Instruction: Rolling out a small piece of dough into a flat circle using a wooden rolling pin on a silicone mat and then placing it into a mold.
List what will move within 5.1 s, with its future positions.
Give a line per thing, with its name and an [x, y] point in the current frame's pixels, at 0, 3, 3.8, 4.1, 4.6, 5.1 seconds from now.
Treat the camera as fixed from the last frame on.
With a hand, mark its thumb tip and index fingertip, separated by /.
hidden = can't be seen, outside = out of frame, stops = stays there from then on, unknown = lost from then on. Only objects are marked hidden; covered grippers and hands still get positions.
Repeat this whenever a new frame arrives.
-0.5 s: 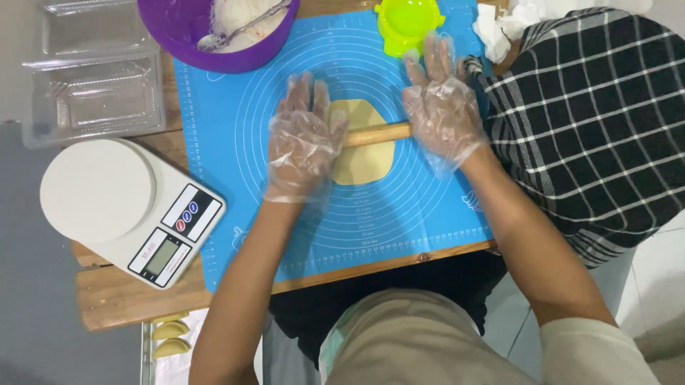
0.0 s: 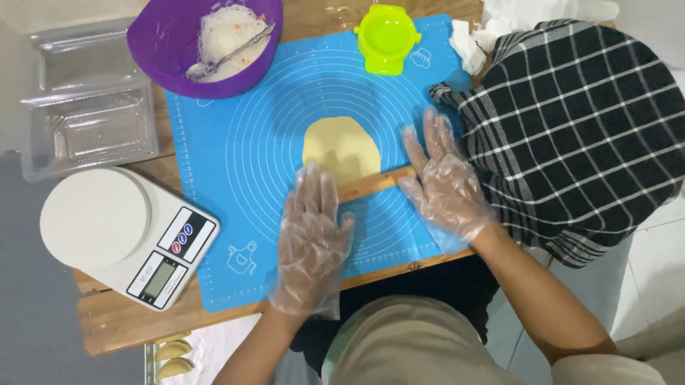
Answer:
wooden rolling pin: [372, 185] [329, 135] [353, 176] [348, 191] [354, 187] [353, 179]
left hand: [350, 214]/[327, 169] [262, 111]/[285, 84] [337, 223]/[317, 185] [344, 245]/[327, 204] [316, 193]/[317, 181] [317, 137]/[294, 104]
right hand: [395, 171]/[403, 123] [367, 130]/[347, 109] [394, 177]/[387, 137] [409, 193]/[401, 157] [401, 178]/[389, 157] [380, 205]/[378, 164]

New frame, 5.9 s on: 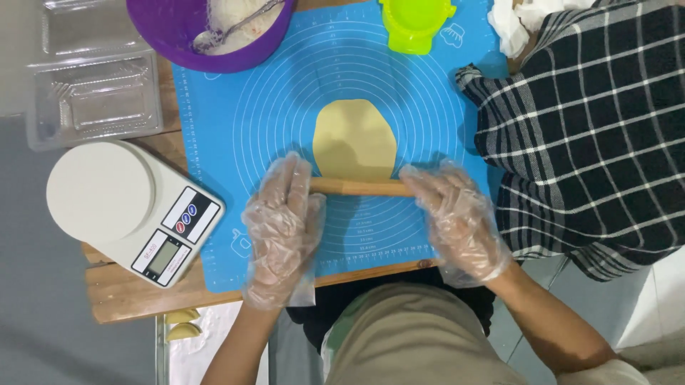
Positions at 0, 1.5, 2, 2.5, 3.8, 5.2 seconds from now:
wooden rolling pin: [362, 187] [375, 154] [381, 199] [360, 182] [339, 147] [365, 135]
left hand: [325, 198]/[311, 162] [356, 163]/[325, 116] [353, 243]/[331, 197] [359, 224]/[340, 178] [316, 146]/[294, 109] [346, 129]/[328, 90]
right hand: [421, 192]/[401, 178] [401, 147]/[406, 98] [425, 203]/[417, 172] [387, 173]/[377, 125] [343, 110]/[347, 56] [381, 118]/[394, 61]

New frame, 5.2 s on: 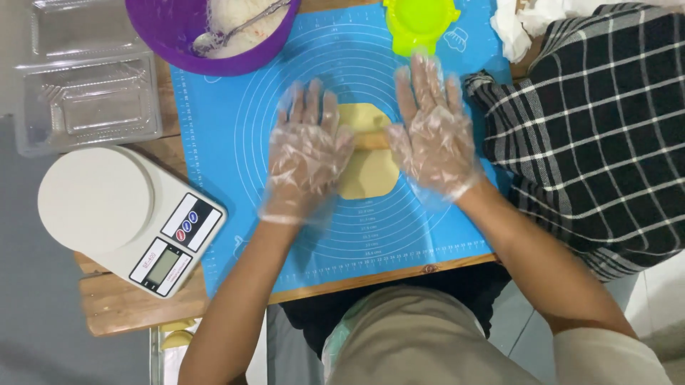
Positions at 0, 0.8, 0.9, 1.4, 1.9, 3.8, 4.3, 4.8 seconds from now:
wooden rolling pin: [369, 140] [370, 172] [371, 181] [373, 180] [371, 173] [368, 113] [367, 149] [384, 205]
left hand: [350, 134]/[332, 93] [356, 196]/[329, 146] [360, 218]/[331, 167] [350, 204]/[329, 157] [349, 199]/[327, 151] [356, 91]/[340, 47] [366, 172]/[342, 116] [355, 190]/[340, 190]
right hand: [387, 122]/[400, 65] [391, 177]/[402, 122] [395, 201]/[407, 141] [399, 195]/[414, 136] [397, 187]/[411, 127] [398, 69]/[420, 19] [391, 159]/[405, 97] [406, 214]/[387, 195]

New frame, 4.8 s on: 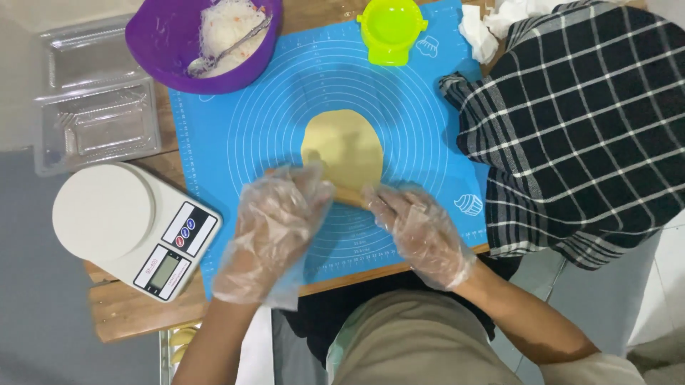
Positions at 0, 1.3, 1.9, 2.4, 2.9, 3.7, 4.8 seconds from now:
wooden rolling pin: [347, 197] [403, 147] [403, 147] [403, 147] [398, 139] [337, 205] [340, 135]
flat round piece of yellow dough: [342, 154] [348, 161] [345, 170] [337, 175] [349, 168] [342, 168] [342, 168]
left hand: [333, 190]/[321, 192] [340, 116]/[335, 131] [336, 161]/[330, 146] [323, 151]/[315, 147] [357, 190]/[349, 150] [356, 266]/[339, 210] [324, 129]/[313, 94]
right hand: [388, 213]/[368, 196] [377, 175]/[388, 142] [374, 169]/[371, 165] [360, 144]/[351, 138] [390, 151]/[403, 125] [373, 215]/[366, 182] [366, 100]/[388, 50]

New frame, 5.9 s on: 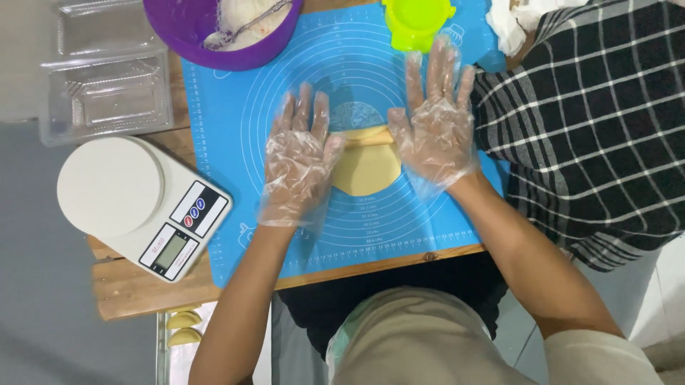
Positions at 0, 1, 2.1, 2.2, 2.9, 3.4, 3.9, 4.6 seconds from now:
wooden rolling pin: [368, 138] [368, 110] [380, 194] [384, 198] [381, 176] [393, 185] [377, 145] [339, 180]
left hand: [343, 137]/[327, 95] [309, 79]/[306, 45] [355, 237]/[324, 190] [356, 244]/[325, 197] [367, 237]/[338, 190] [338, 208]/[342, 207] [348, 134]/[342, 96] [321, 207]/[309, 165]
right hand: [394, 107]/[415, 55] [398, 50]/[403, 11] [407, 208]/[423, 157] [407, 216]/[426, 163] [428, 176]/[420, 136] [433, 185]/[426, 162] [401, 174]/[410, 140] [383, 246]/[386, 210]

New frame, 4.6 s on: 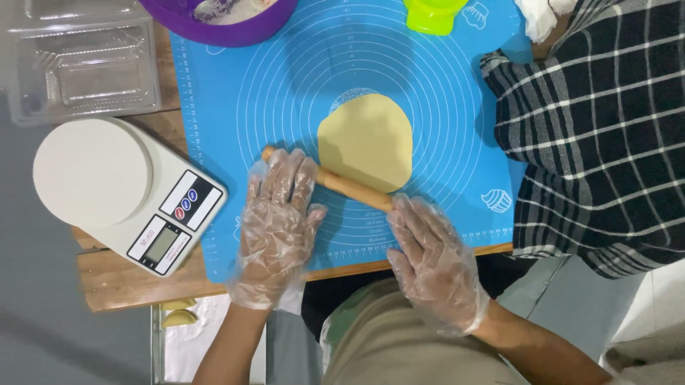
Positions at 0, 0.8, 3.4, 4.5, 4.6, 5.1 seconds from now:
wooden rolling pin: [345, 186] [372, 157] [404, 198] [401, 143] [400, 137] [407, 130]
left hand: [322, 204]/[310, 159] [350, 163]/[335, 109] [338, 236]/[357, 208] [386, 115]/[376, 57] [389, 103]/[377, 44] [389, 89]/[372, 33]
right hand: [387, 250]/[392, 215] [417, 178]/[416, 147] [443, 201]/[458, 162] [444, 113]/[463, 59] [445, 96]/[471, 45] [450, 79]/[473, 34]

